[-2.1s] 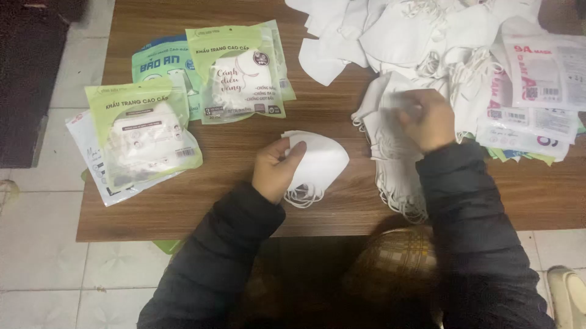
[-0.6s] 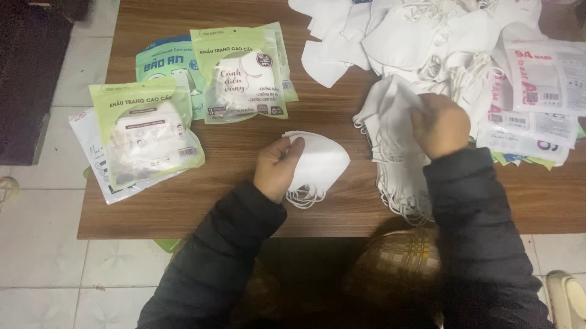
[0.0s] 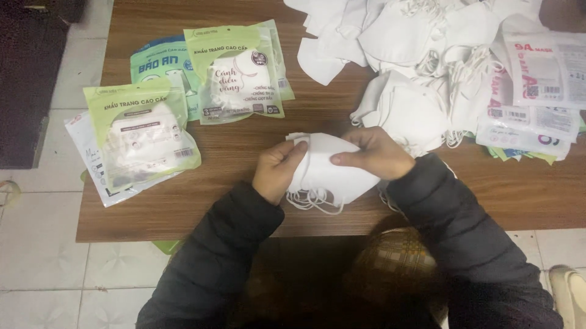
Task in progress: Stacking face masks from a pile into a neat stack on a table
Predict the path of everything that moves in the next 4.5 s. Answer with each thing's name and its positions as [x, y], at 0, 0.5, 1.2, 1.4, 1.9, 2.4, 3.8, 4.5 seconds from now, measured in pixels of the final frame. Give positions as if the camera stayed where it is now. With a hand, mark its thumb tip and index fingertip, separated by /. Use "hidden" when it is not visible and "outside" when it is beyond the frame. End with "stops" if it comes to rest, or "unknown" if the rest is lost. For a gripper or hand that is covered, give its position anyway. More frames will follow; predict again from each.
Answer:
white face mask: [337, 168] [330, 172] [321, 166] [321, 166] [318, 164] hidden hidden hidden
white face mask: [410, 111] [410, 111] [410, 111] [410, 111] [395, 109] [340, 167] [324, 175] [319, 167]
right hand: [331, 161]/[334, 155] [323, 165]/[327, 158] [378, 111]/[384, 100] [397, 119]/[413, 85] [416, 96]/[419, 93] [340, 148]/[341, 139] [322, 156]/[324, 148] [385, 124]/[409, 86]

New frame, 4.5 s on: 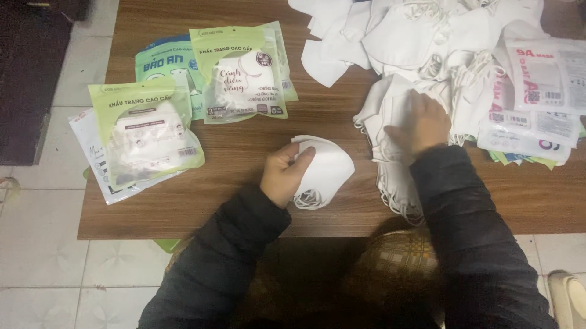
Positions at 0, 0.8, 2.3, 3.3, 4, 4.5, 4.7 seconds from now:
white face mask: [398, 104] [401, 108] [339, 172] [333, 174] [332, 168] [328, 171] [327, 166]
white face mask: hidden hidden [406, 109] [406, 109] [406, 109] [396, 116] [390, 124]
right hand: [387, 128]/[411, 90] [418, 117]/[416, 110] [335, 162]/[333, 149] [334, 148]/[333, 141] [402, 130]/[415, 101] [411, 110]/[412, 105] [402, 104]/[408, 104]

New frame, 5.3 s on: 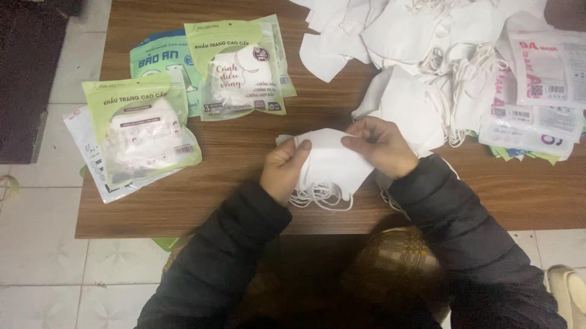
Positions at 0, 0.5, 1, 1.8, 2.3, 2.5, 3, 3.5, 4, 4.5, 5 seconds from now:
white face mask: [410, 105] [410, 105] [400, 101] [342, 162] [334, 169] [332, 170] [327, 174] [319, 169] hidden hidden hidden
white face mask: hidden hidden hidden hidden [406, 125] [406, 125] [388, 129] [388, 125] [346, 154] [329, 163] [326, 165]
left hand: [310, 140]/[317, 142] [308, 143]/[315, 145] [308, 140]/[316, 145] [310, 145]/[307, 131] [308, 150]/[313, 144] [299, 146]/[310, 145] [310, 149]/[314, 151] [302, 144]/[301, 142] [301, 138]/[307, 142] [305, 137]/[314, 145] [306, 139]/[314, 148]
right hand: [341, 141]/[344, 135] [347, 128]/[347, 126] [400, 115]/[413, 99] [348, 138]/[346, 131] [338, 147]/[338, 143] [332, 149]/[334, 144] [392, 110]/[395, 100] [407, 110]/[407, 102] [358, 132]/[358, 127] [338, 143]/[340, 139] [333, 147]/[334, 142]

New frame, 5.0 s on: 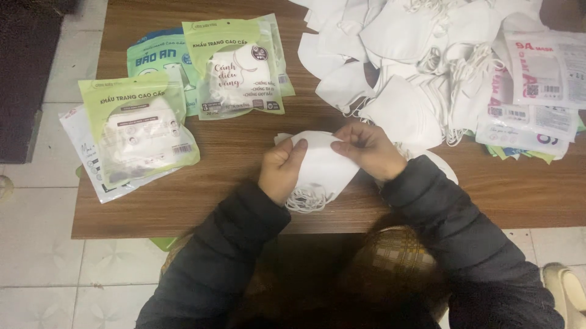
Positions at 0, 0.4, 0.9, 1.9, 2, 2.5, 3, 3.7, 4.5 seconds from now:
white face mask: [325, 164] [305, 145] [298, 141] hidden hidden hidden hidden hidden hidden
white face mask: [345, 86] [345, 86] [336, 80] [318, 131] [314, 140] [317, 150] [314, 152] [312, 154] [320, 161]
white face mask: hidden hidden hidden [402, 111] [402, 111] [402, 111] [402, 111] [402, 111] [388, 108]
left hand: [304, 138]/[312, 146] [271, 121]/[284, 123] [268, 118]/[278, 120] [276, 126]/[286, 124] [275, 124]/[285, 123] [283, 128]/[291, 127] [283, 128]/[297, 131] [289, 136]/[297, 129] [295, 139]/[289, 120]
right hand: [332, 145]/[332, 141] [375, 95]/[375, 93] [327, 95]/[338, 77] [332, 130]/[334, 117] [322, 143]/[324, 123] [334, 133]/[334, 128] [325, 132]/[331, 137] [322, 132]/[324, 138] [382, 107]/[393, 93]

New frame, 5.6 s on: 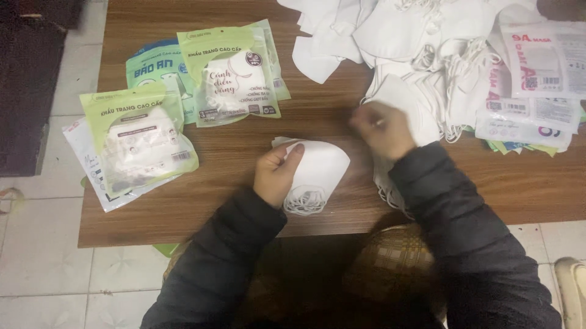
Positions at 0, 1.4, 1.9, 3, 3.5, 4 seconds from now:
white face mask: [406, 105] [342, 164] [329, 175] [324, 173] [322, 172] hidden
white face mask: hidden [400, 110] [400, 110] [387, 106] [380, 113] [338, 166]
left hand: [303, 148]/[307, 144] [298, 143]/[307, 153] [307, 144]/[314, 160] [308, 148]/[314, 161] [304, 150]/[309, 159] [305, 146]/[314, 154]
right hand: [350, 118]/[352, 116] [337, 145]/[337, 140] [322, 154]/[323, 151] [402, 117]/[408, 94] [394, 107]/[392, 97] [339, 141]/[338, 138]

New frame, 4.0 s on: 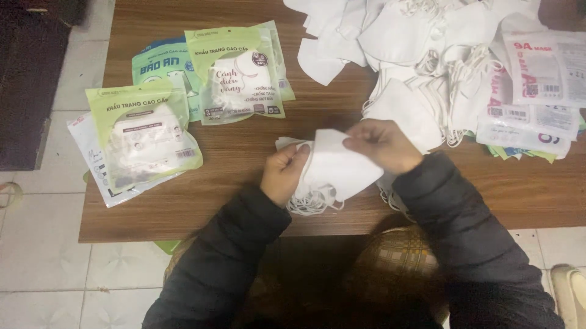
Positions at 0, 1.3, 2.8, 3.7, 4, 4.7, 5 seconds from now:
white face mask: [342, 164] [331, 178] [325, 177] hidden hidden hidden hidden
white face mask: [404, 110] [404, 110] [388, 111] [331, 171] [328, 173] stops
left hand: [310, 144]/[318, 154] [319, 153]/[323, 165] [314, 152]/[321, 157] [305, 146]/[317, 154] [307, 144]/[319, 158] [313, 150]/[321, 161] [315, 150]/[322, 160]
right hand: [343, 141]/[342, 138] [329, 159]/[329, 153] [406, 104]/[405, 101] [338, 146]/[337, 143] [334, 149]/[333, 147] [397, 123]/[409, 95] [404, 114]/[402, 104]

